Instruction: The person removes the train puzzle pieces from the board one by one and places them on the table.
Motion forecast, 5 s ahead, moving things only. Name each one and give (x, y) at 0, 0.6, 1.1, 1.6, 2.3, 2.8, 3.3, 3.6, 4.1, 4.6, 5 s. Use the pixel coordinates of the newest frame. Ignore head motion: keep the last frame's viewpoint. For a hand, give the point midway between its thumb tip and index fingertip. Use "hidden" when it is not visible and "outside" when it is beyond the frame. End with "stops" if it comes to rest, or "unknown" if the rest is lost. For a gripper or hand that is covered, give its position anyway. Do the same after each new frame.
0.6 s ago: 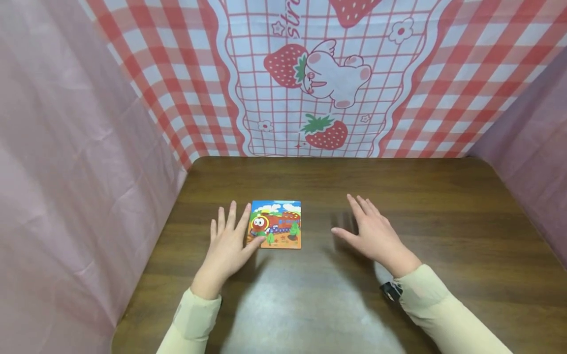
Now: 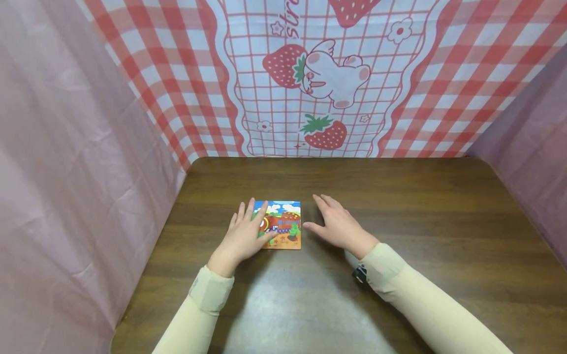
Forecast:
left hand: (277, 216) (283, 220) (288, 226) (289, 227) (294, 230) stops
right hand: (314, 208) (299, 204) (295, 213) (294, 213) (298, 208) (297, 209) (302, 206) (303, 205) (303, 205) (304, 204) (298, 205)

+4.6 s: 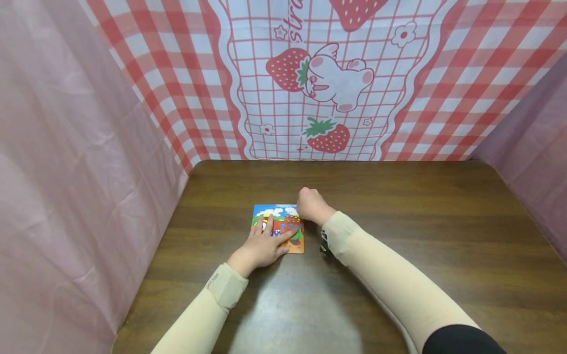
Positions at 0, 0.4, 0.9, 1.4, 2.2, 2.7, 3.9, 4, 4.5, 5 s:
corner puzzle piece with cloud and red tab: (292, 211) (291, 210) (291, 209) (320, 202) (371, 206) (377, 213) stops
right hand: (306, 208) (301, 208) (299, 206) (328, 197) (377, 201) (384, 208) (379, 215) (376, 213) (328, 212) (291, 218)

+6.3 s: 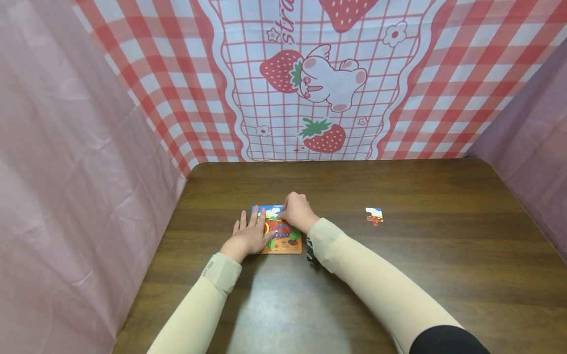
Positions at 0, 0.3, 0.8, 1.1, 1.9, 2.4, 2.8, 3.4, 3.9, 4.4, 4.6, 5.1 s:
edge puzzle piece with cloud and yellow tab: (275, 212) (274, 212) (277, 207) (289, 201) (326, 198) (343, 199) (353, 206) (351, 214) stops
right hand: (285, 215) (286, 215) (289, 206) (303, 203) (339, 198) (355, 198) (363, 203) (362, 212) (360, 213) stops

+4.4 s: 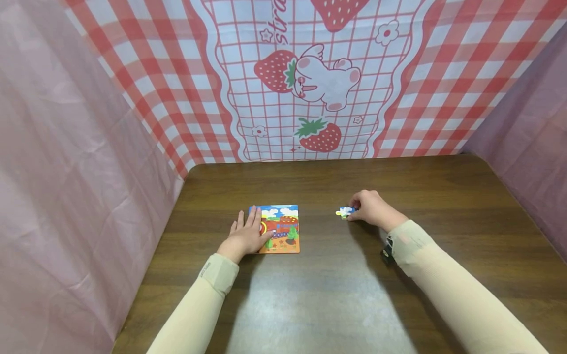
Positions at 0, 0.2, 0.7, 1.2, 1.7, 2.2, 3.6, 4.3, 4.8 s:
right hand: (354, 213) (354, 213) (353, 213) (339, 206) (296, 214) (271, 216) stops

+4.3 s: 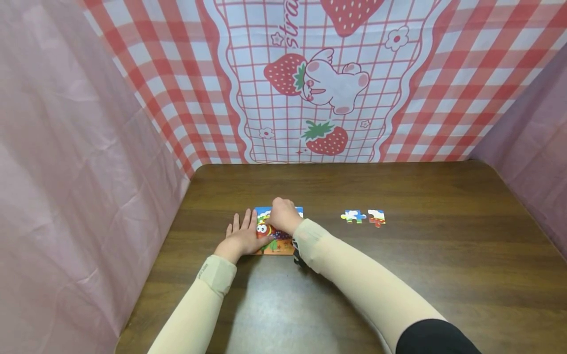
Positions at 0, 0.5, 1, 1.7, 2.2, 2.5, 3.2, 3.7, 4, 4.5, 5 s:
corner puzzle piece with sky and white tab: (264, 214) (263, 214) (263, 215) (266, 213) (290, 209) (303, 209) (325, 212) stops
right hand: (274, 218) (273, 217) (272, 211) (278, 207) (297, 203) (311, 202) (333, 207) (334, 208) (334, 210) (334, 211) (331, 206)

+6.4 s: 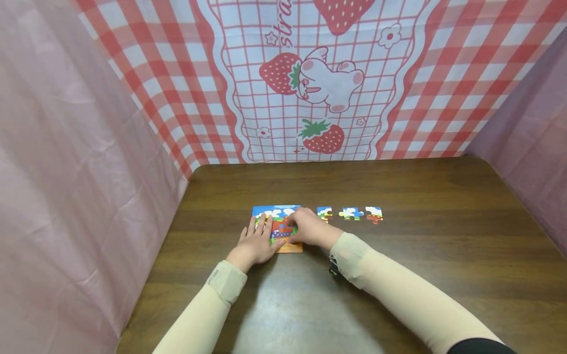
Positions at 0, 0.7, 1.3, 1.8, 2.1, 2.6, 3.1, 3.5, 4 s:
right hand: (293, 234) (297, 228) (297, 227) (297, 227) (296, 225) (297, 221) (297, 221) (299, 222) (306, 215)

